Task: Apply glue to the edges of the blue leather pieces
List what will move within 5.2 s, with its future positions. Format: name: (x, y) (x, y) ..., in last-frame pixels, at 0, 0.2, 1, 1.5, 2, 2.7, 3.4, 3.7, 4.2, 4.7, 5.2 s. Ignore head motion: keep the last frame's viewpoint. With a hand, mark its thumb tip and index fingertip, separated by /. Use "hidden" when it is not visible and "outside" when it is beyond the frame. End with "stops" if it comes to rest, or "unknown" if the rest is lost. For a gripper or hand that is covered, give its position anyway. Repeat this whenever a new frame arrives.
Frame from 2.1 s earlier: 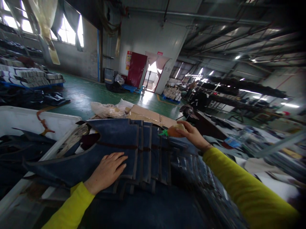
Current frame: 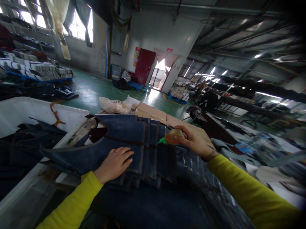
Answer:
amber glue bottle with green nozzle: (174, 137) (174, 138) (173, 147) (176, 155) (177, 166) (174, 161) (172, 154) (173, 145) (172, 142) (171, 131) (172, 123)
right hand: (176, 136)/(174, 128) (177, 138)/(175, 130) (176, 147)/(174, 138) (180, 156)/(176, 146) (181, 166)/(176, 153) (179, 163)/(175, 150) (175, 158)/(173, 146) (175, 151)/(174, 140) (173, 146)/(172, 136) (171, 134)/(171, 125) (170, 125)/(173, 117)

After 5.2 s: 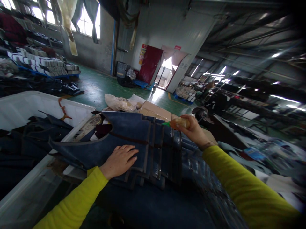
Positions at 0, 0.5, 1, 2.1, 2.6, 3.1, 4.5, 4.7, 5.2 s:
amber glue bottle with green nozzle: (179, 123) (182, 126) (170, 122) (171, 140) (169, 141) (171, 149) (171, 159) (170, 154) (169, 147)
right hand: (178, 126)/(181, 118) (185, 123)/(184, 119) (170, 122)/(172, 115) (172, 139)/(171, 131) (172, 142)/(171, 133) (172, 146)/(170, 138) (176, 161)/(171, 148) (175, 157)/(172, 145) (171, 154)/(169, 142)

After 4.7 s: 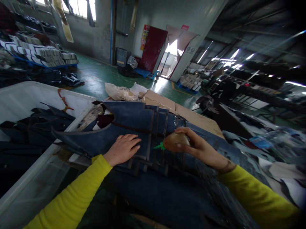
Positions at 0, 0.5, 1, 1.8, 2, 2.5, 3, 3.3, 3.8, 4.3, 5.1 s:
amber glue bottle with green nozzle: (175, 142) (174, 136) (173, 134) (172, 114) (172, 111) (173, 119) (170, 107) (169, 114) (168, 120) (168, 128) (169, 142)
right hand: (180, 145)/(177, 133) (176, 142)/(174, 130) (174, 138)/(172, 127) (172, 117)/(173, 108) (171, 114)/(173, 105) (174, 117)/(174, 111) (170, 107)/(173, 100) (170, 112)/(171, 106) (169, 120)/(169, 113) (169, 127)/(168, 120) (172, 142)/(169, 133)

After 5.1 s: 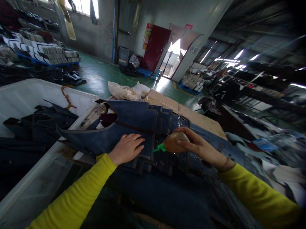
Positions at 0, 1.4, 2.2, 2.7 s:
amber glue bottle with green nozzle: (175, 142) (172, 136) (172, 127) (170, 117)
right hand: (179, 142)/(175, 134) (174, 141)/(173, 129) (173, 131)/(173, 121) (170, 120)/(171, 110)

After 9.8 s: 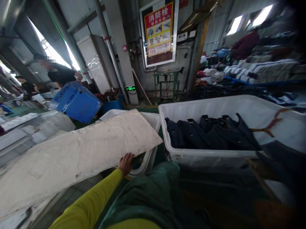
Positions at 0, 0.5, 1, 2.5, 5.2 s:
amber glue bottle with green nozzle: hidden (274, 216) (251, 184) (274, 171) hidden
left hand: (131, 166)/(133, 155) (133, 161)/(135, 155) (143, 152)/(144, 148) (141, 155)/(145, 149) (139, 156)/(142, 152)

